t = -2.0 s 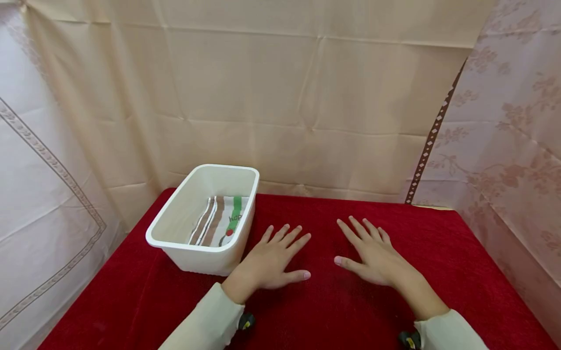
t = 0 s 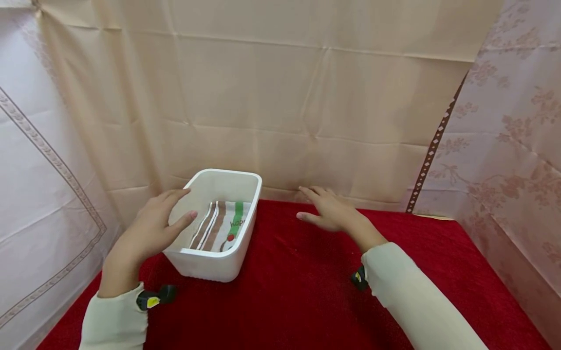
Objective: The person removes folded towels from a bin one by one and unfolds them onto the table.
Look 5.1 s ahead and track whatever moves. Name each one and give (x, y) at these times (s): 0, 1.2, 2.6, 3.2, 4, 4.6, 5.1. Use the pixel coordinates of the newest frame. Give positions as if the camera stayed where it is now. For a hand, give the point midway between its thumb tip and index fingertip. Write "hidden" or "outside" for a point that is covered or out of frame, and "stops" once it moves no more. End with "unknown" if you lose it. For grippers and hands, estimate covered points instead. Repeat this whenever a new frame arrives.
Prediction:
left hand: (194, 203) (164, 218) stops
right hand: (299, 201) (263, 193) (226, 191) (224, 192) (231, 199) (228, 203) (226, 210)

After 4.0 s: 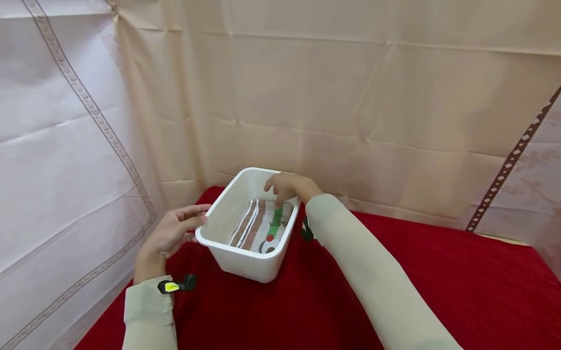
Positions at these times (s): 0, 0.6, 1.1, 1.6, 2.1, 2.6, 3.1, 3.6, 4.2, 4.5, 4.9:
right hand: (271, 199) (268, 203) (266, 209) (271, 213) (272, 219) (270, 219) (275, 217) (274, 214) (267, 209) (262, 204) (259, 198)

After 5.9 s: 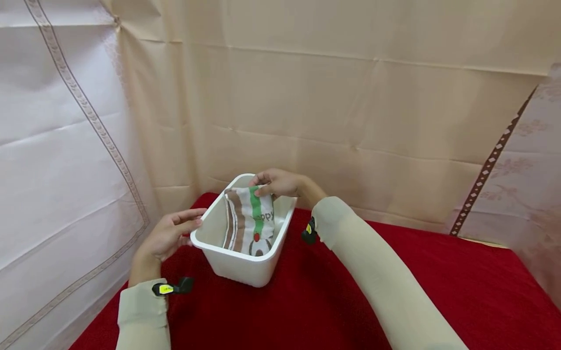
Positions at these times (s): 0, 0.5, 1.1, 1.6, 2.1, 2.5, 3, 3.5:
green, brown and white striped towel: (251, 221) (253, 215) (257, 192) (260, 177) (293, 174) (315, 183) (334, 216) (336, 265)
right hand: (254, 194) (256, 183) (261, 157) (266, 136) (293, 121) (322, 132) (339, 173) (341, 220)

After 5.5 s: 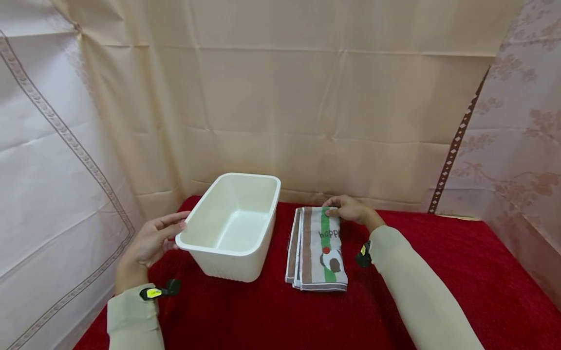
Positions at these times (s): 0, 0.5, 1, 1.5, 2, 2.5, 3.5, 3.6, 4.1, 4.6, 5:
left hand: (190, 220) (191, 220) (186, 219) (189, 209) (246, 211) (309, 220) (315, 247) (312, 247) (301, 250) (301, 259) (299, 264)

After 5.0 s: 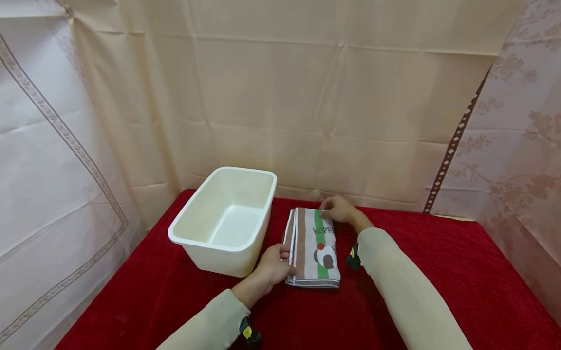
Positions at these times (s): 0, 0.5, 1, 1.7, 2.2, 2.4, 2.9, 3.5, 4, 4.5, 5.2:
green, brown and white striped towel: (312, 246) (312, 246) (312, 246) (311, 246) (312, 246) (314, 246) (322, 246) (333, 247) stops
right hand: (321, 213) (307, 211) (298, 211) (316, 207) (336, 212) (345, 215) (360, 217) (368, 218) (369, 226) (368, 243) (372, 250)

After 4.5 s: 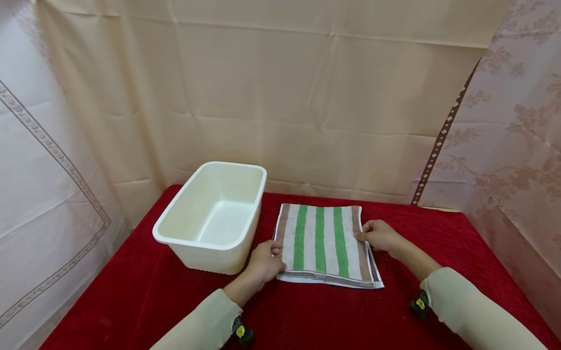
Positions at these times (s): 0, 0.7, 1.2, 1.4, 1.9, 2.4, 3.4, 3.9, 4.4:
left hand: (283, 257) (283, 256) (285, 255) (285, 252) (284, 231) (288, 234) (286, 232) (289, 233) (288, 255)
right hand: (359, 237) (363, 243) (364, 244) (363, 239) (360, 236) (361, 236) (363, 226) (375, 237) (370, 215)

